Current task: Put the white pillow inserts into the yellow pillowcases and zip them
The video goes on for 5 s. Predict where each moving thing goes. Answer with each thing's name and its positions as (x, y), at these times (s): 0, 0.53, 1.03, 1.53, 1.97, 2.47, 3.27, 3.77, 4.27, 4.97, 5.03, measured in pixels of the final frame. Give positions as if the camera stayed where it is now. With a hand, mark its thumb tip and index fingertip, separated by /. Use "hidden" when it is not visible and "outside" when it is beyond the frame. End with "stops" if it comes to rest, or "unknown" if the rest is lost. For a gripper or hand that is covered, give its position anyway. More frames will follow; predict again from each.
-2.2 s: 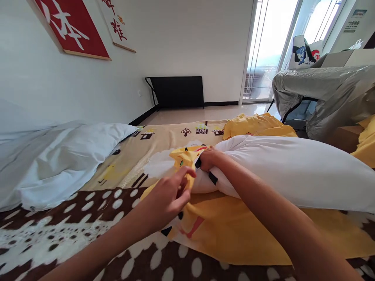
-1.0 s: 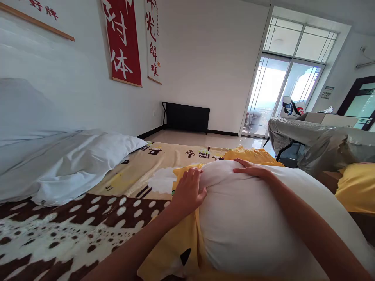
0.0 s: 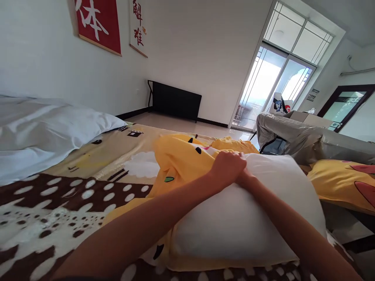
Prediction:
white pillow insert: (249, 209) (255, 213) (255, 210) (253, 214) (257, 193) (253, 183) (250, 186) (254, 183) stops
yellow cartoon-print pillowcase: (179, 172) (184, 170) (166, 165) (188, 169) (184, 162) (174, 169) (177, 180) (183, 181) (188, 176) (195, 182) (198, 182)
left hand: (232, 164)/(234, 161) (232, 182)/(239, 175) (226, 146)/(225, 146) (255, 187)/(253, 185) (131, 138)/(133, 142) (193, 185)/(197, 178) (189, 190)/(180, 196) (220, 195)/(214, 202) (219, 178)/(217, 186) unknown
right hand: (225, 165)/(223, 163) (253, 161)/(248, 152) (234, 168)/(238, 171) (247, 166)/(248, 171) (255, 142)/(255, 143) (217, 192)/(216, 173) (221, 194)/(207, 185) (218, 186)/(209, 182) (226, 200)/(222, 201) (216, 186)/(223, 191) (217, 179)/(223, 185)

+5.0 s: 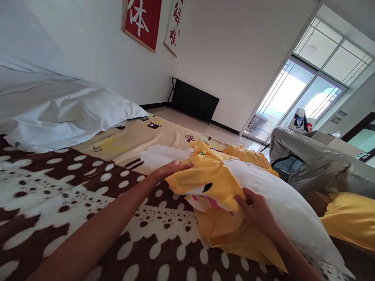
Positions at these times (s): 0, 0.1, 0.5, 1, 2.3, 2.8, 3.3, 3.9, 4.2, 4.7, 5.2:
white pillow insert: (278, 203) (278, 203) (278, 203) (269, 197) (260, 171) (261, 167) (261, 169) (275, 185) (282, 192) (283, 187) (274, 182)
yellow cartoon-print pillowcase: (211, 187) (214, 188) (217, 185) (214, 190) (191, 160) (185, 158) (174, 168) (201, 166) (211, 169) (199, 180) (198, 167)
right hand: (234, 197)/(240, 205) (235, 190)/(240, 198) (237, 159)/(240, 163) (235, 165)/(235, 167) (196, 121)/(200, 110) (186, 109)/(194, 127) (160, 124)/(162, 139) (131, 176)/(139, 185) (153, 172)/(153, 181) (211, 146)/(215, 159) (218, 131)/(220, 137)

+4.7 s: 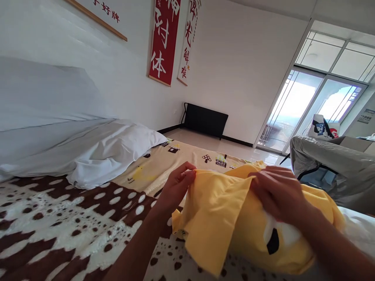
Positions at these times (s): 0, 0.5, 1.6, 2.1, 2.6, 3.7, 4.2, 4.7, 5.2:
white pillow insert: (352, 230) (338, 224) (325, 245) (351, 243) (338, 237) (321, 230) (319, 223) (325, 224) (324, 217)
yellow cartoon-print pillowcase: (246, 219) (241, 202) (243, 208) (236, 219) (238, 214) (232, 218) (229, 212) (233, 195) (233, 194)
left hand: (198, 173)/(197, 178) (192, 178)/(196, 166) (195, 174)/(189, 181) (198, 175)/(196, 180) (195, 184)/(195, 177) (198, 192)/(180, 203) (189, 180)/(176, 192) unknown
right hand: (253, 181)/(258, 194) (252, 160)/(253, 166) (296, 191)/(298, 198) (234, 181)/(231, 160) (256, 163)/(249, 171) (227, 191)/(221, 195) (230, 198)/(227, 198) (244, 166)/(238, 171) (229, 166)/(235, 173)

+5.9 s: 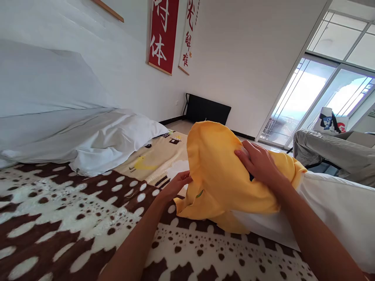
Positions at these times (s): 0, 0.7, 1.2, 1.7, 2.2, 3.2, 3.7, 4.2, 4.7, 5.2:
white pillow insert: (322, 207) (322, 207) (303, 211) (304, 220) (311, 216) (312, 217) (367, 243) (340, 254) (341, 257) (345, 251)
yellow cartoon-print pillowcase: (229, 176) (227, 170) (225, 169) (223, 173) (225, 171) (227, 185) (237, 158) (227, 184) (226, 197) (223, 189)
left hand: (196, 179)/(202, 179) (207, 178)/(203, 176) (195, 174)/(199, 175) (194, 174)/(198, 176) (197, 181)/(196, 188) (260, 168)/(235, 159) (291, 103)/(247, 102) (259, 136)/(243, 137) (268, 154)/(265, 162) (280, 151)/(276, 143)
right hand: (237, 150)/(244, 157) (246, 140)/(252, 150) (265, 150)/(269, 160) (271, 171)/(270, 162) (291, 173)/(304, 156) (295, 165)/(290, 162) outside (292, 212)/(292, 205) (290, 156)/(278, 155) (288, 162)/(288, 168)

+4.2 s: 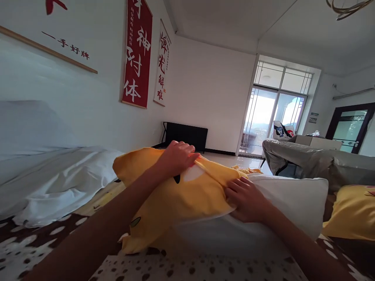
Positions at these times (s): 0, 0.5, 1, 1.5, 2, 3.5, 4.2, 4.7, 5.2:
white pillow insert: (252, 222) (254, 225) (255, 219) (257, 224) (270, 217) (260, 211) (238, 199) (236, 194) (236, 192)
yellow cartoon-print pillowcase: (179, 194) (179, 205) (176, 199) (172, 192) (196, 173) (175, 188) (193, 180) (190, 190) (182, 193)
left hand: (198, 154)/(191, 157) (206, 165)/(205, 171) (207, 161)/(208, 157) (233, 208)/(236, 196) (221, 193)/(224, 196) (158, 221)/(158, 211) (171, 200)/(169, 195) (170, 201)/(168, 206) (156, 194)/(155, 199)
right hand: (229, 204)/(230, 199) (224, 164)/(220, 165) (226, 168)/(229, 173) (237, 153)/(242, 163) (241, 170)/(239, 169) (219, 165)/(230, 177) (225, 164)/(226, 170) (210, 181)/(208, 180) (206, 193)/(204, 193)

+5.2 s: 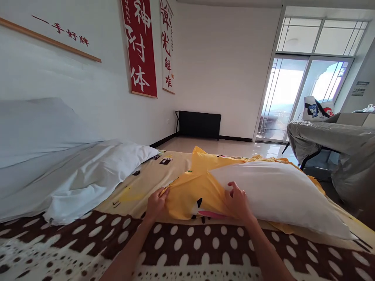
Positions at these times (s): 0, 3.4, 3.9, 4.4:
white pillow insert: (267, 191) (261, 179) (273, 192) (282, 193)
yellow cartoon-print pillowcase: (199, 190) (213, 186) (214, 191) (234, 193)
left hand: (170, 190)/(170, 195) (180, 177)/(185, 170) unknown
right hand: (227, 191)/(224, 190) (257, 187)/(259, 178) (198, 213)/(195, 194) (215, 202)/(209, 197)

